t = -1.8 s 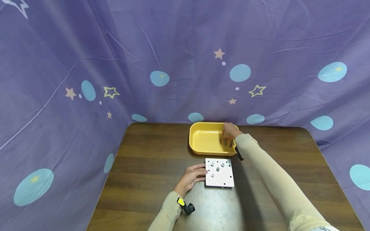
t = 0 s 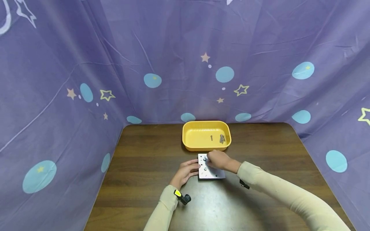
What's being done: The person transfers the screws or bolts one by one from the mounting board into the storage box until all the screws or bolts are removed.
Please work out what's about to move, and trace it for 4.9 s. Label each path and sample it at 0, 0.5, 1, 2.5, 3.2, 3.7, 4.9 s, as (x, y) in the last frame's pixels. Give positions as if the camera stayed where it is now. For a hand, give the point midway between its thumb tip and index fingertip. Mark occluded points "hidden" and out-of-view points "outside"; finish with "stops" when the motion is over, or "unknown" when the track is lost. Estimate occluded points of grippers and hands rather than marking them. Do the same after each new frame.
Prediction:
large silver bolt: (209, 162) (209, 161) (209, 161) (209, 160) (212, 142) (214, 132) (211, 137)
right hand: (205, 163) (204, 164) (207, 164) (205, 160) (207, 139) (211, 126) (205, 131)

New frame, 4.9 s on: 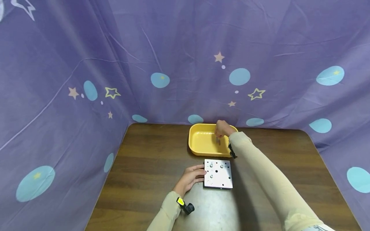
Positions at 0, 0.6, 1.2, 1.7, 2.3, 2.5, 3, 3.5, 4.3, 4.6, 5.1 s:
right hand: (213, 135) (212, 135) (203, 148) (206, 180) (208, 184) stops

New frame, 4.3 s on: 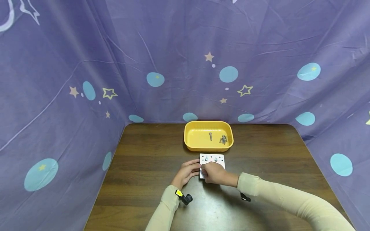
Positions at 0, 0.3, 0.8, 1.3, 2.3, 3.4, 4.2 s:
small silver screw: (205, 175) (205, 175) (205, 175) (204, 174) (209, 138) (218, 134) (217, 138)
right hand: (203, 177) (202, 176) (204, 177) (202, 175) (204, 135) (212, 132) (212, 134)

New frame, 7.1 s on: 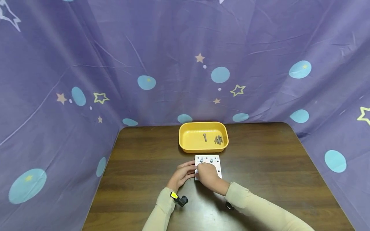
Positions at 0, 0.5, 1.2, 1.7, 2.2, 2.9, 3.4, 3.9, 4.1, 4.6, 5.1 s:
small silver screw: (197, 174) (197, 174) (197, 174) (196, 173) (196, 174) (197, 174) (197, 174) (197, 174) (197, 173) (205, 146) (211, 132)
right hand: (194, 174) (195, 174) (194, 174) (193, 172) (192, 174) (194, 174) (194, 174) (193, 175) (193, 173) (200, 143) (205, 128)

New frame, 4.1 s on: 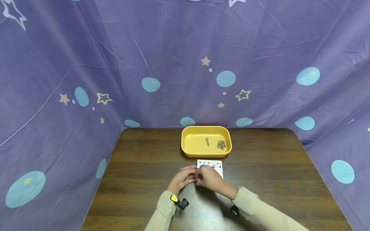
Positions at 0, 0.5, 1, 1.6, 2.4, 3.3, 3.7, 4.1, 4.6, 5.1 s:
small silver screw: (199, 178) (208, 150) (214, 136) (215, 139) (217, 142) hidden hidden hidden hidden hidden
right hand: (195, 179) (203, 148) (209, 133) (210, 136) (213, 138) (199, 175) stops

